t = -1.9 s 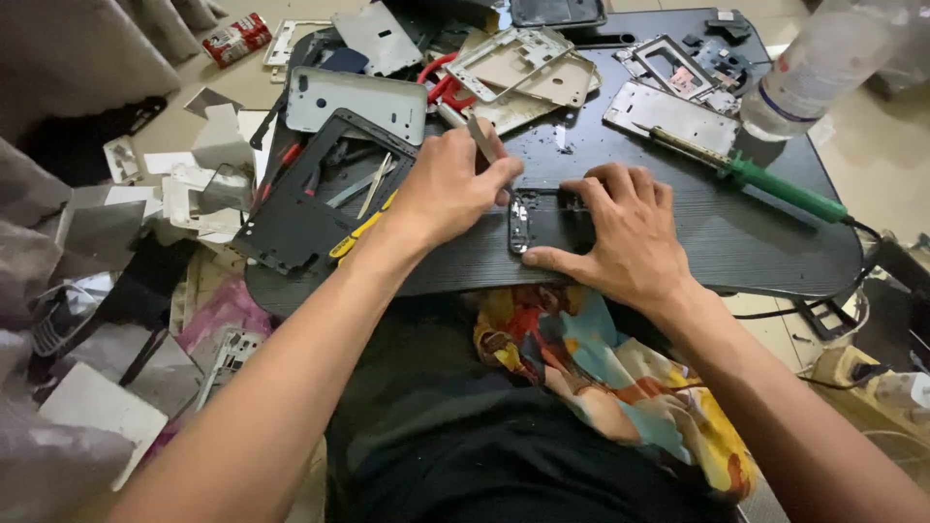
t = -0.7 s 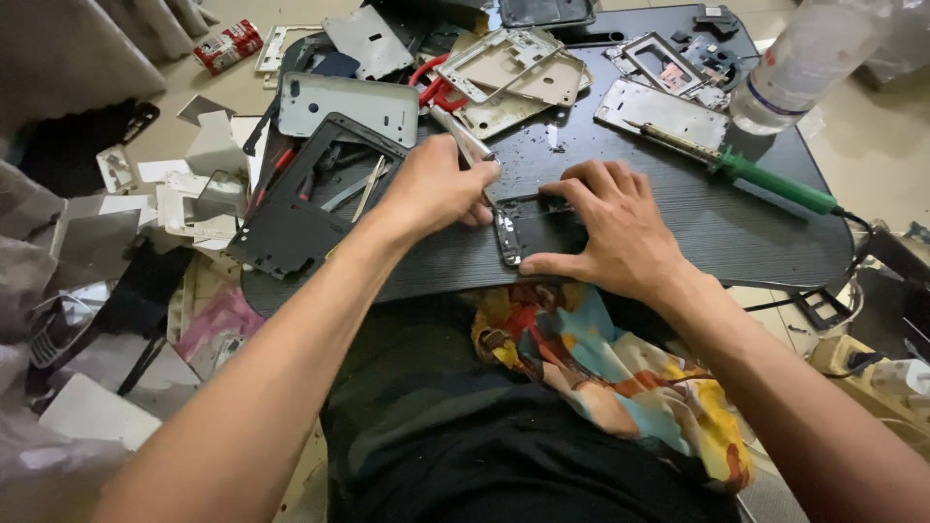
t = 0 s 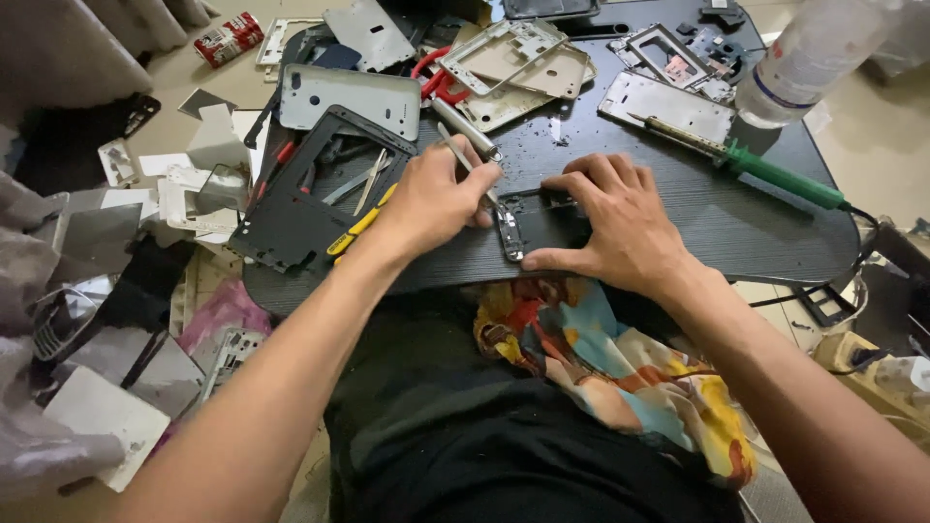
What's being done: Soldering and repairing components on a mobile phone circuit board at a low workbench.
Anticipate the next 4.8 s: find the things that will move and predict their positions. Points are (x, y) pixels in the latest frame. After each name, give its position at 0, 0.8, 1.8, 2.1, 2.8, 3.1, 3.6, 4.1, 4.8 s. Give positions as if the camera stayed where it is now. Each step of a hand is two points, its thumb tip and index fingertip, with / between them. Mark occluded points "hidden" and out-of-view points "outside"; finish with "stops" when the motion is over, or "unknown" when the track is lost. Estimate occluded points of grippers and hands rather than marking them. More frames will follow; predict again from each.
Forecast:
black phone chassis with circuit board: (567, 221) (587, 188) (553, 198) (556, 197) (552, 199) (557, 197) (544, 181) stops
metal tweezers: (468, 166) (453, 171) (486, 161) (492, 150) (460, 181) (449, 182) (424, 167) (458, 206) hidden
green-handled soldering iron: (743, 158) (743, 158) (743, 158) (743, 158) (743, 158) (743, 158) (743, 158) (731, 170) (724, 144)
left hand: (497, 170)/(485, 192) (497, 167)/(486, 180) (507, 164)/(502, 175) (506, 174)/(496, 176) (494, 182)/(486, 195) (481, 171)/(474, 184) (444, 184)/(464, 185) (466, 203)/(474, 199) (493, 209)/(440, 198)
right hand: (520, 264)/(545, 185) (525, 242)/(524, 201) (516, 257)/(550, 158) (515, 268)/(545, 161) (516, 264)/(544, 161) (515, 248)/(555, 156) (798, 145)/(753, 181) (758, 172)/(704, 177) (747, 117)/(732, 139)

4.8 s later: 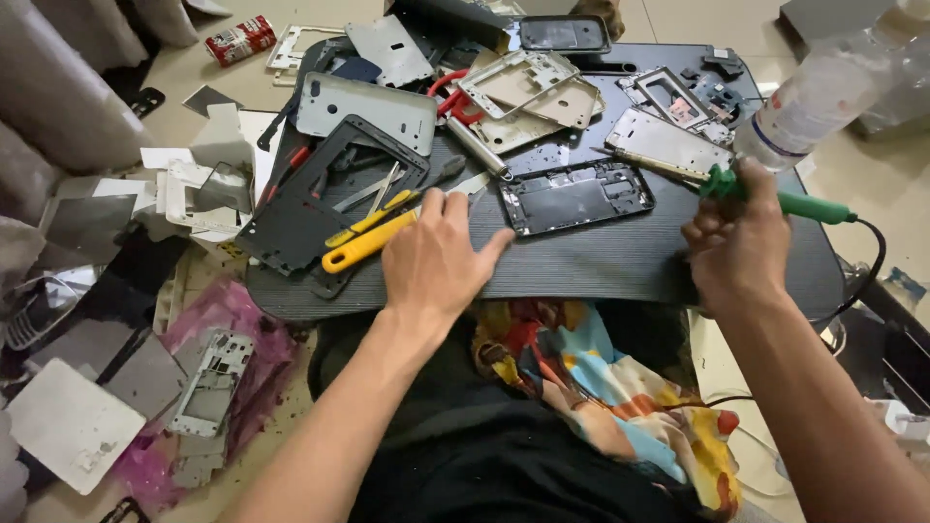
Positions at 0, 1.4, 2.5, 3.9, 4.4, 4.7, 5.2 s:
black phone chassis with circuit board: (577, 198) (577, 198) (577, 198) (577, 198) (577, 198) (577, 198) (603, 211)
metal tweezers: hidden (507, 268) (490, 207) (491, 233) (541, 211) (571, 198) (618, 178)
green-handled soldering iron: (731, 186) (634, 218) (619, 190) (396, 197) (432, 209) (493, 252) (494, 252)
left hand: (505, 230)/(454, 215) (515, 270)/(496, 267) (495, 220)/(485, 192) (374, 201)/(390, 186) (415, 194)/(430, 203) (492, 260)/(493, 249) (502, 250)/(501, 243)
right hand: (752, 163)/(736, 182) (641, 190)/(642, 220) (595, 206)/(616, 171) (488, 214)/(503, 205) (541, 243)/(525, 233) (696, 153)/(701, 142) (598, 211)/(632, 176)

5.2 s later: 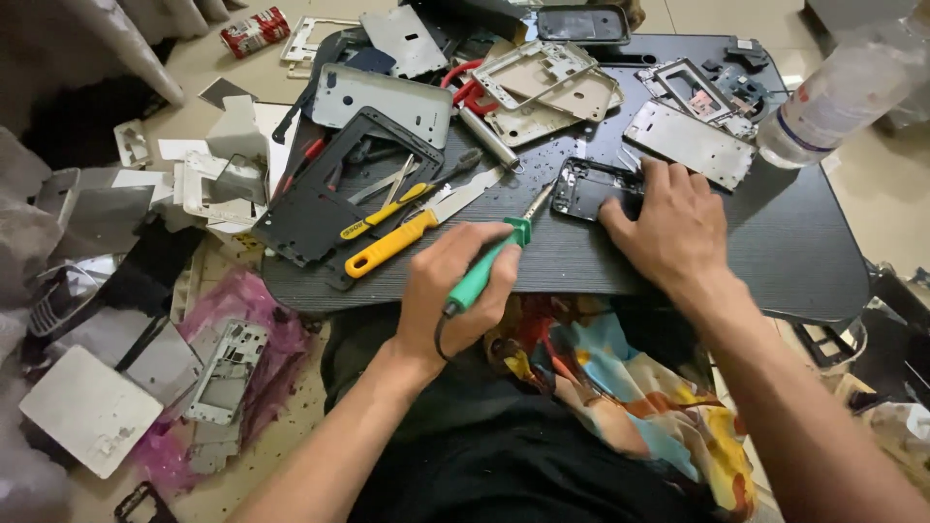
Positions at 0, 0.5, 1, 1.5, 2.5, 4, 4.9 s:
green-handled soldering iron: (511, 240) (517, 237) (537, 233) (546, 247) (529, 248) (538, 235) (540, 233)
left hand: (517, 239)/(516, 232) (525, 247)/(533, 233) (550, 238)/(550, 231) (572, 251)/(555, 252) (556, 256)/(544, 268) (566, 229)/(547, 257) (564, 228)/(552, 252)

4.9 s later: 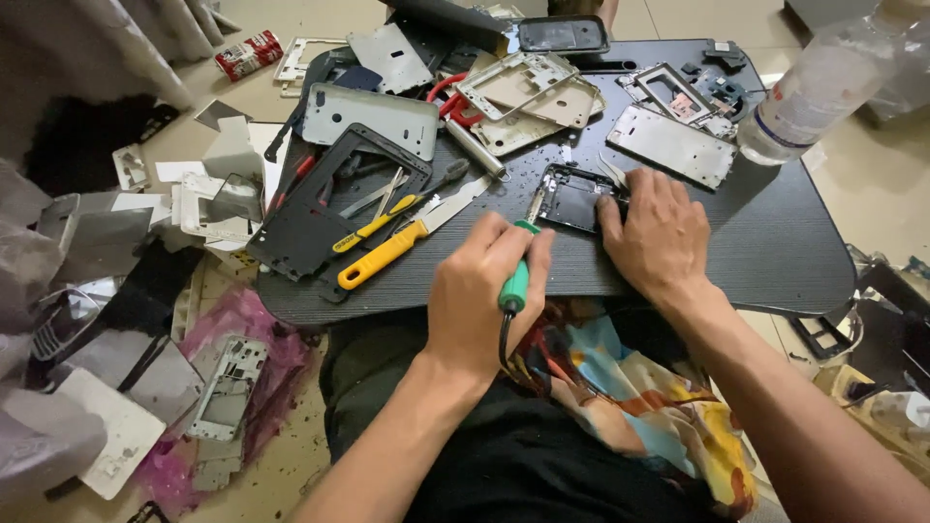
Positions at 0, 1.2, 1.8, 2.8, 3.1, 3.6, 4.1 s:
left hand: (545, 232)/(536, 256) (543, 227)/(530, 256) (535, 232)/(524, 263) (542, 238)/(530, 266) (539, 235)/(528, 265) (535, 232)/(524, 268) (528, 225)/(525, 258)

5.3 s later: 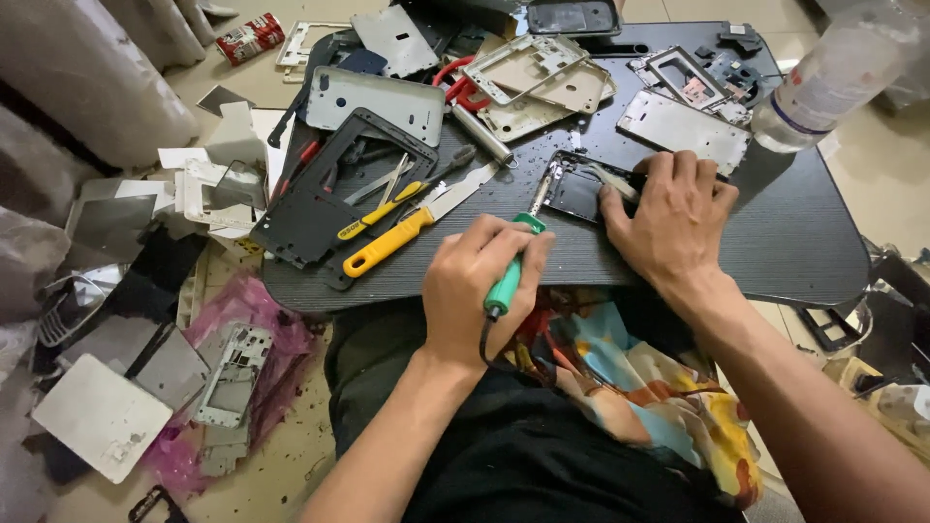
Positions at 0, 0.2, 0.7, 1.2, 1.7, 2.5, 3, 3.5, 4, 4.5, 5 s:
green-handled soldering iron: (523, 234) (518, 233) (515, 243) (516, 243) (515, 240) (511, 247) stops
left hand: (548, 234)/(535, 251) (544, 232)/(530, 250) (541, 244)/(530, 259) (540, 244)/(530, 259) (539, 236)/(527, 254) (538, 245)/(525, 262) (535, 245)/(522, 262) (534, 243)/(520, 261) (529, 241)/(519, 259) (530, 244)/(517, 261) (528, 244)/(515, 268)
right hand: (613, 186)/(645, 172) (609, 185)/(645, 172) (609, 166)/(642, 169) stops

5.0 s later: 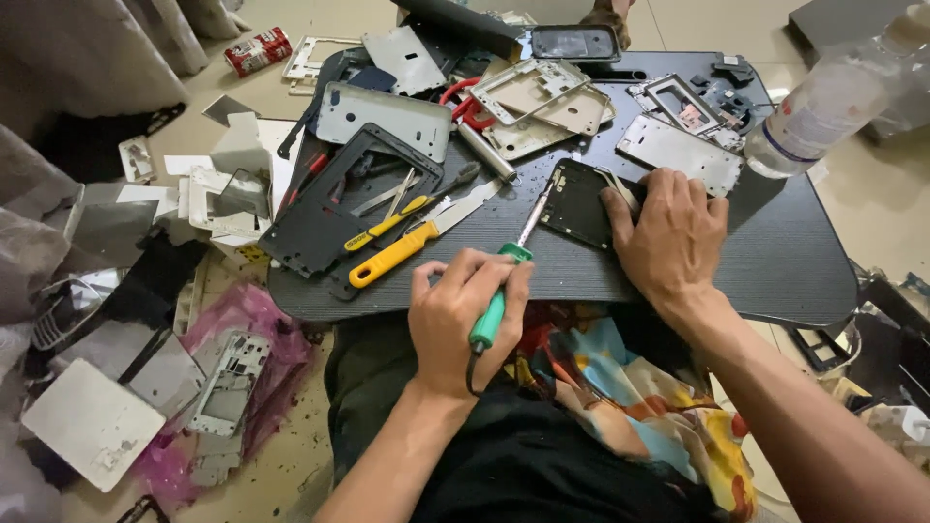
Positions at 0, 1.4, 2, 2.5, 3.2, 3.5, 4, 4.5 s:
black phone chassis with circuit board: (607, 211) (600, 214) (595, 221) (596, 217) (585, 220) stops
metal tweezers: (620, 189) (614, 190) (578, 192) (567, 194) (565, 199) stops
green-handled soldering iron: (510, 263) (512, 238) (510, 243) (506, 240) (490, 228) (486, 227) (463, 226) (470, 228)
left hand: (532, 260)/(519, 283) (539, 230)/(530, 248) (541, 254)/(525, 256) (536, 246)/(521, 242) (497, 221)/(492, 226) (495, 224)/(487, 227) (471, 209)/(464, 220) (472, 215)/(468, 226)
right hand: (605, 187)/(647, 186) (606, 196)/(634, 189) (586, 201)/(586, 190) (580, 205)/(582, 200) (575, 203)/(578, 202) (564, 199)/(571, 206) (563, 200)/(575, 201) (560, 202)/(568, 207)

